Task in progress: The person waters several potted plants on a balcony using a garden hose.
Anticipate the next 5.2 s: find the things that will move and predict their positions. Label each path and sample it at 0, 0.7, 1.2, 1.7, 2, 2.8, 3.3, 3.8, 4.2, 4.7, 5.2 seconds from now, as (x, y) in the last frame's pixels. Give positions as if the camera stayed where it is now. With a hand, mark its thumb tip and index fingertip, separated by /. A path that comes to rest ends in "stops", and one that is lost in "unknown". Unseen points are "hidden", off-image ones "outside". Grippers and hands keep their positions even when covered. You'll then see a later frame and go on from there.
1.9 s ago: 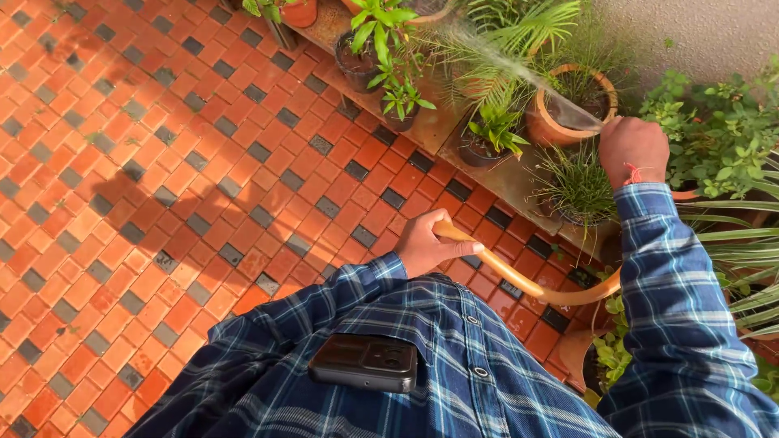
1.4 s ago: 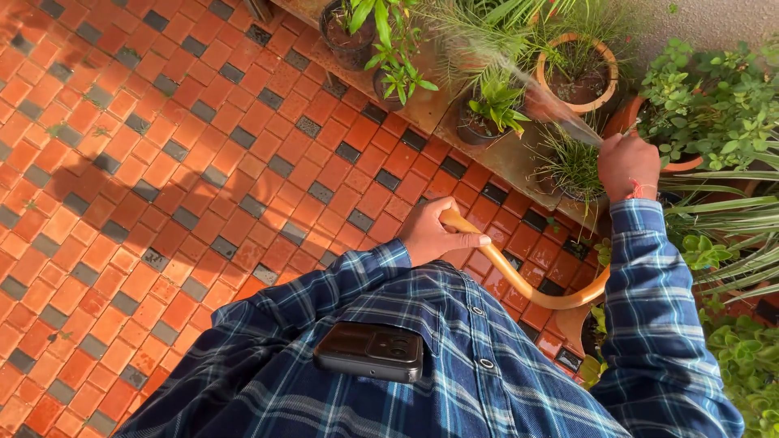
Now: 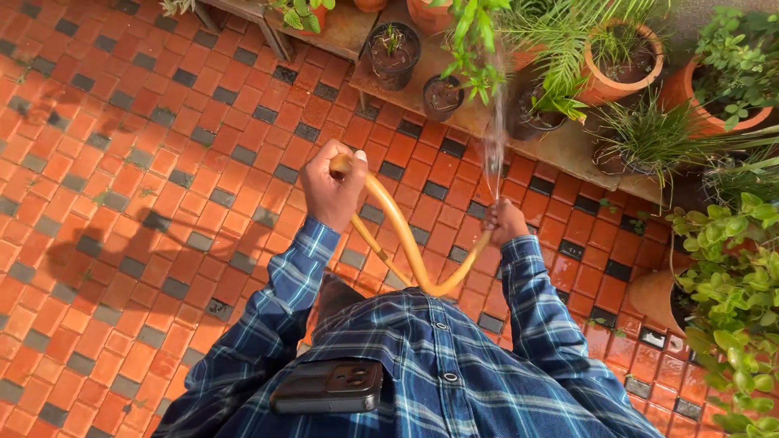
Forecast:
orange garden hose: (420, 274) (395, 235) (414, 239) (442, 238) (450, 239) (494, 219) (505, 191) (514, 192) (518, 198) (519, 196) (536, 195)
left hand: (363, 152)/(350, 168) (319, 121)/(313, 141) (403, 149)/(390, 163) (454, 164)/(434, 175) (468, 170)/(446, 180) (480, 174)/(444, 182) (477, 165)/(445, 178) (481, 169)/(450, 182) stops
right hand: (499, 199)/(497, 205) (488, 174)/(485, 179) (467, 145)/(465, 150) (479, 146)/(475, 149) (480, 151)/(478, 155) (538, 91)/(543, 85) outside outside (559, 16)/(568, 18) (573, 34)/(579, 39) (546, 43)/(549, 33)

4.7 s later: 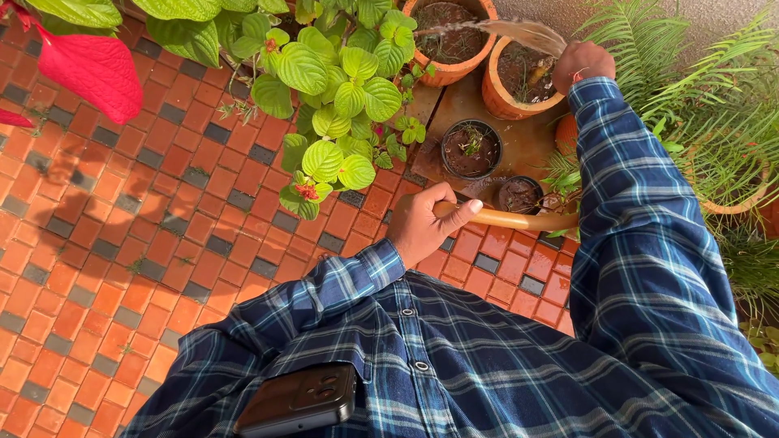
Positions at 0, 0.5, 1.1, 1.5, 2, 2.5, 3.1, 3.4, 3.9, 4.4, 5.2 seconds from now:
orange garden hose: (523, 221) (541, 220) (535, 234) (530, 221) (516, 205) (531, 204) (537, 199) (537, 194) stops
left hand: (476, 207)/(448, 217) (473, 204)/(447, 218) (478, 234)/(467, 216) (450, 196)/(428, 185) (452, 193)/(445, 174) (462, 192)/(455, 177) (460, 191)/(451, 185) (459, 191)/(451, 184) (459, 192)/(451, 185) (459, 193)/(452, 185) (464, 198)/(458, 192)
right hand: (571, 55)/(578, 58) (544, 65)/(547, 55) (556, 47)/(564, 52) (565, 52)/(569, 57) (569, 56)/(572, 66) (585, 46)/(580, 62) (599, 29)/(610, 31) (607, 28)/(616, 35) (603, 38)/(614, 39) (612, 35)/(623, 33) (599, 55)/(609, 51)

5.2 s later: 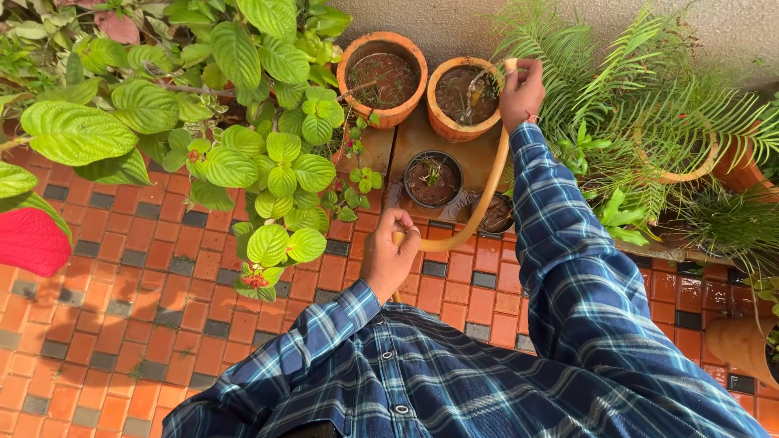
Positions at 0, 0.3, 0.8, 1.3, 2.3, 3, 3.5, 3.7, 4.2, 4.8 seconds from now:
orange garden hose: (484, 203) (481, 205) (483, 251) (476, 266) (467, 257) (479, 259) (471, 256) (470, 256) (480, 268) (485, 270)
left hand: (416, 229)/(409, 224) (415, 230)/(408, 225) (417, 224)/(409, 218) (417, 228)/(409, 217) (408, 235)/(401, 224) (413, 240)/(404, 237) (408, 242)/(402, 229) (408, 242)/(401, 231) (418, 245)/(413, 235) (423, 244)/(419, 234)
right hand: (513, 70)/(520, 64) (514, 69)/(521, 64) (483, 111)/(486, 104) (470, 146)/(473, 142) (481, 136)/(487, 132) (479, 127)/(483, 123) (481, 140)/(486, 135) (481, 141)/(486, 138) (522, 169)/(529, 167) (528, 173)/(536, 172)

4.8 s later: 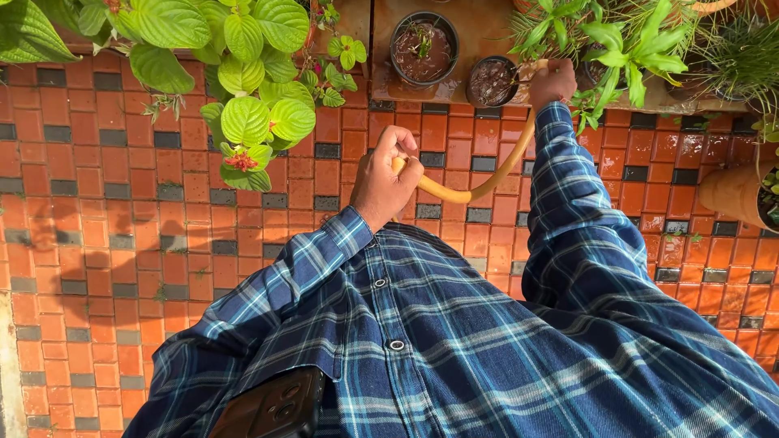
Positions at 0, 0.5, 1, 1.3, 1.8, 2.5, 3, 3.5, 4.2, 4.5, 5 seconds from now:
orange garden hose: (489, 185) (491, 184) (492, 184) (492, 183) (484, 183) (358, 215) (303, 217) (304, 173) (321, 107) (356, 104) (361, 108)
left hand: (415, 159)/(409, 146) (417, 159)/(411, 148) (418, 161)/(412, 148) (417, 161)/(411, 149) (410, 164)/(402, 155) (260, 232)/(251, 227) (197, 222)/(186, 219) (173, 142)/(161, 141) (167, 51)/(159, 51) (208, 41)/(208, 44) (239, 34)/(241, 31)
right hand: (541, 68)/(550, 67) (544, 72)/(553, 68) (545, 72)/(554, 70) (546, 71)/(554, 68) (542, 58)/(549, 55) (365, 79)/(365, 58) (354, 50)/(343, 43) (383, 38)/(386, 45) outside outside outside

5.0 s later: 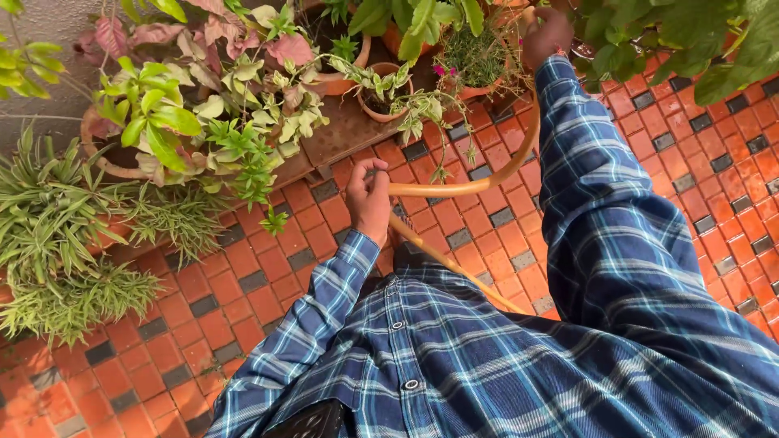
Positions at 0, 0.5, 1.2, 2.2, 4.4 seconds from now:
orange garden hose: (484, 184) (481, 195) (484, 196) (485, 209) (460, 160)
left hand: (384, 170)/(385, 167) (394, 170)/(397, 167) (403, 167)/(408, 163) (409, 170)/(412, 169) (386, 162)/(395, 165)
right hand: (533, 18)/(537, 9) (540, 39)/(550, 29) (537, 45)/(545, 33) (527, 61)/(532, 55) outside

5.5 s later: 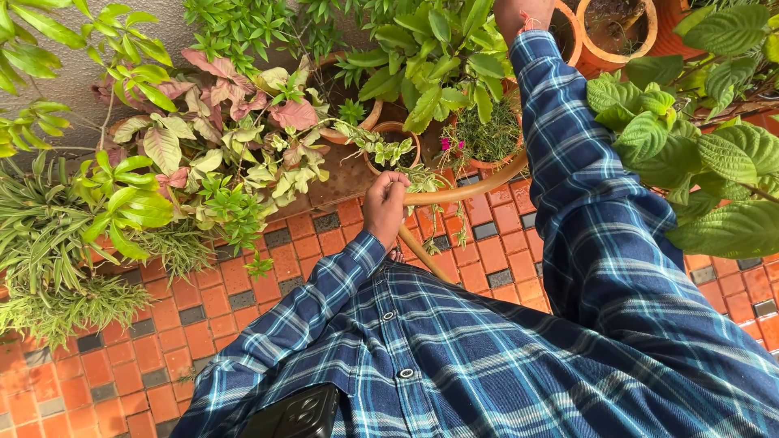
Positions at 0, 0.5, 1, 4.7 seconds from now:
orange garden hose: (469, 191) (465, 192) (460, 190) (446, 153)
left hand: (401, 184)/(408, 187) (399, 180)/(406, 181) (393, 180)/(400, 182) (352, 125)/(358, 127)

